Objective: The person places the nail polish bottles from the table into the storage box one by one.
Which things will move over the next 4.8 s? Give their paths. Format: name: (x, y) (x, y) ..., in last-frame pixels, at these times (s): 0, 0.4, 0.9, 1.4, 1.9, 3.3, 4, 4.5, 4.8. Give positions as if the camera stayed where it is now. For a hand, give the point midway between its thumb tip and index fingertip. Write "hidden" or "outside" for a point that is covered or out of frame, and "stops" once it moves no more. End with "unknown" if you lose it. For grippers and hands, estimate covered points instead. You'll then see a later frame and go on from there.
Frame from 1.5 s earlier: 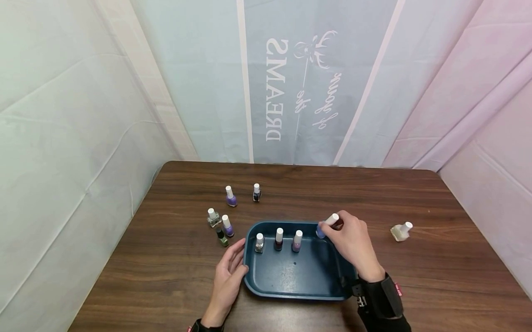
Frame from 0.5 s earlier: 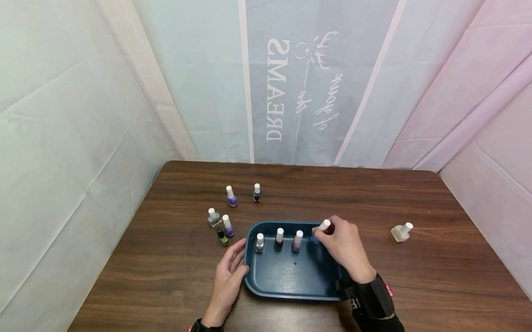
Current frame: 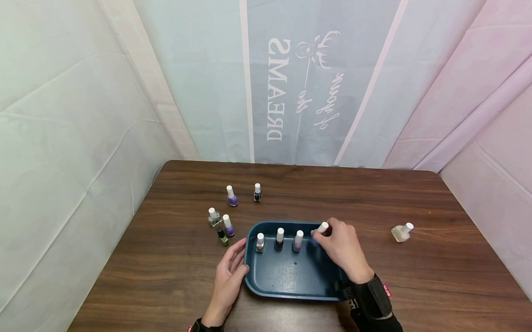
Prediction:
right hand: (323, 237) (322, 239) (321, 241) (322, 242) (321, 243) (319, 244) (324, 243) (341, 237) (355, 232)

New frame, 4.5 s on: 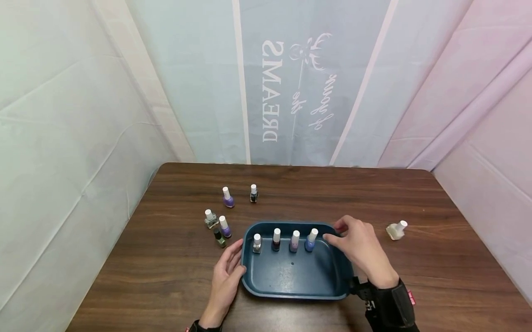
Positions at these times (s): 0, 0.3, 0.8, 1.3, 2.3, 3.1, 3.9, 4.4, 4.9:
right hand: (336, 236) (350, 231) (370, 224) (396, 222) (418, 229) (412, 231) stops

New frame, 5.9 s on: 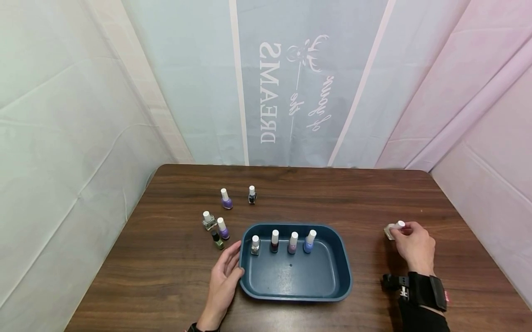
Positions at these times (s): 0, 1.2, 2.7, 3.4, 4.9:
square pale nail polish bottle with white cap: (393, 230) (390, 227) (376, 225) (369, 226) (347, 231)
right hand: (407, 231) (403, 228) (387, 226) (379, 226) (354, 230)

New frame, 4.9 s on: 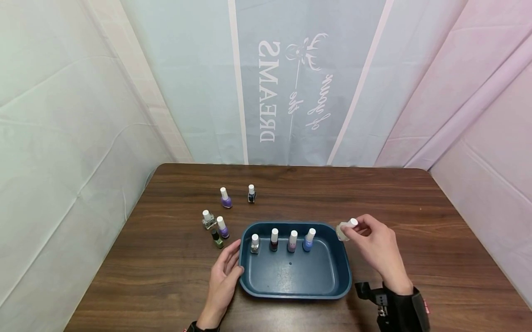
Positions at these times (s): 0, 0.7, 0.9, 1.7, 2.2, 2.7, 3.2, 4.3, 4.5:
square pale nail polish bottle with white cap: (346, 230) (333, 233) (331, 234) (326, 239) (325, 242) stops
right hand: (353, 229) (341, 233) (339, 234) (335, 241) (333, 245) (337, 248) (335, 248) (331, 251) (331, 248)

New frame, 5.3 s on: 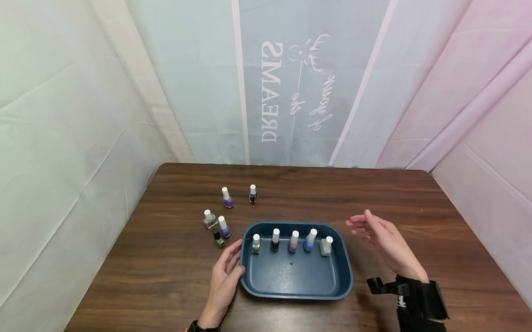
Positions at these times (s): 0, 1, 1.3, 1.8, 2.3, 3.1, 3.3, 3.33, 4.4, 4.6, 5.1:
left hand: (245, 257) (246, 256) (243, 253) (211, 235) (220, 231) (221, 233) (222, 233) (222, 233) (219, 239) (219, 239) (230, 244)
right hand: (362, 219) (333, 229) stops

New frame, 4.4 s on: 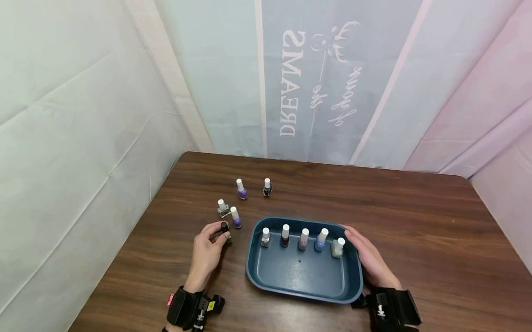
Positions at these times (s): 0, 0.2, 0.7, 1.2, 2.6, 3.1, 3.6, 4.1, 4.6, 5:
green nail polish bottle with black cap: (226, 232) (226, 233) (234, 237) (249, 244) (256, 258) (255, 259) (256, 260) stops
left hand: (230, 230) (230, 231) (239, 236) (255, 244) (267, 263) (266, 264) stops

